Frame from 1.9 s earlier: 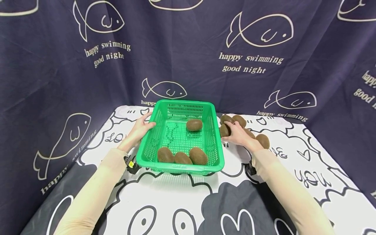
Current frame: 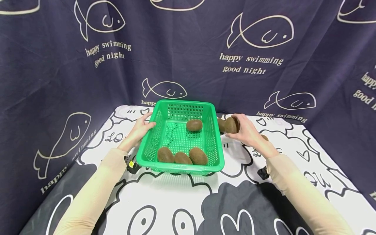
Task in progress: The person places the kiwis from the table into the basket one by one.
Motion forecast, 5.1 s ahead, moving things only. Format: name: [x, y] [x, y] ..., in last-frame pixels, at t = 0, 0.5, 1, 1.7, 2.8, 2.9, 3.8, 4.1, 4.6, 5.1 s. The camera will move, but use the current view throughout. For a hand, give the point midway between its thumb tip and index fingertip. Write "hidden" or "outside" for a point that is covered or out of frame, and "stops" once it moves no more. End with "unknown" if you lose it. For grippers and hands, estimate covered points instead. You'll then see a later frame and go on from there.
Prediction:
brown kiwi: [231, 125] [229, 124] [226, 120] [213, 121] [200, 143] [201, 138] [199, 132] stops
right hand: [233, 126] [230, 124] [228, 120] [213, 122] [202, 135] [205, 129] [225, 125] [225, 125] [232, 126] [228, 129]

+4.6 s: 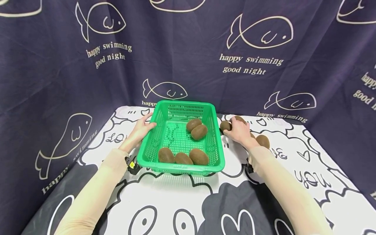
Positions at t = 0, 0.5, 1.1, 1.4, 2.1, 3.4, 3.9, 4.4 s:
brown kiwi: [226, 127] [226, 129] [229, 130] [230, 129] [234, 123] [225, 119] [218, 119] [209, 124]
right hand: [232, 126] [228, 129] [232, 130] [233, 129] [236, 123] [228, 120] [219, 120] [210, 125]

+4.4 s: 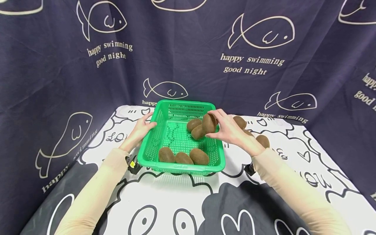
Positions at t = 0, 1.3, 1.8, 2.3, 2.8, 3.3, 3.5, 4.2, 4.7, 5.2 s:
brown kiwi: [209, 124] [199, 143] stops
brown kiwi: [263, 142] [263, 142] [263, 142] [263, 142] [262, 142] [261, 143] [261, 142] [257, 134] [249, 127] [243, 125]
right hand: [210, 125] [207, 132] [239, 124] [257, 136] [262, 142] [263, 144] [263, 142] [258, 134] [251, 127] [245, 125]

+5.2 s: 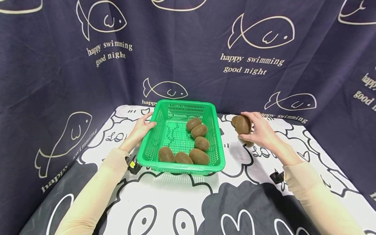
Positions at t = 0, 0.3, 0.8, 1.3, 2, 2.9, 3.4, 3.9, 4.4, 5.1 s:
brown kiwi: [243, 125] [239, 126] [229, 124] [214, 127] [199, 137] [166, 136] stops
right hand: [244, 125] [240, 126] [229, 125] [214, 127] [198, 138] [217, 125] [245, 125] [248, 132] [248, 133] [246, 137]

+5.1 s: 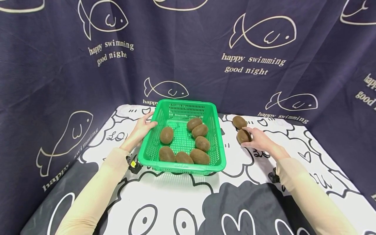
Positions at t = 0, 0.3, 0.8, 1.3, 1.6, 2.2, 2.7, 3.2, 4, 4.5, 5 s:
brown kiwi: [244, 136] [244, 137] [245, 138] [246, 136] [246, 133] [244, 125] [240, 123] [231, 121] [217, 122] [206, 128] [197, 134]
right hand: [247, 137] [247, 138] [248, 138] [248, 138] [248, 134] [246, 126] [241, 124] [232, 122] [217, 122] [206, 128] [197, 134]

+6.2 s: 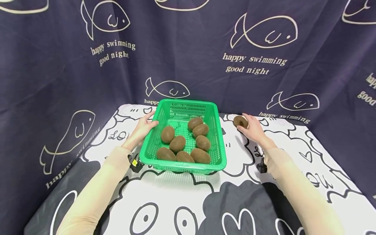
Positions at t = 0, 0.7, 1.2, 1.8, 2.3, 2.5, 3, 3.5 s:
brown kiwi: [240, 122] [240, 122] [240, 121] [243, 127] [239, 121] [238, 119] [236, 117] [227, 118]
right hand: [244, 120] [246, 121] [246, 121] [248, 126] [244, 122] [243, 119] [241, 117] [231, 119]

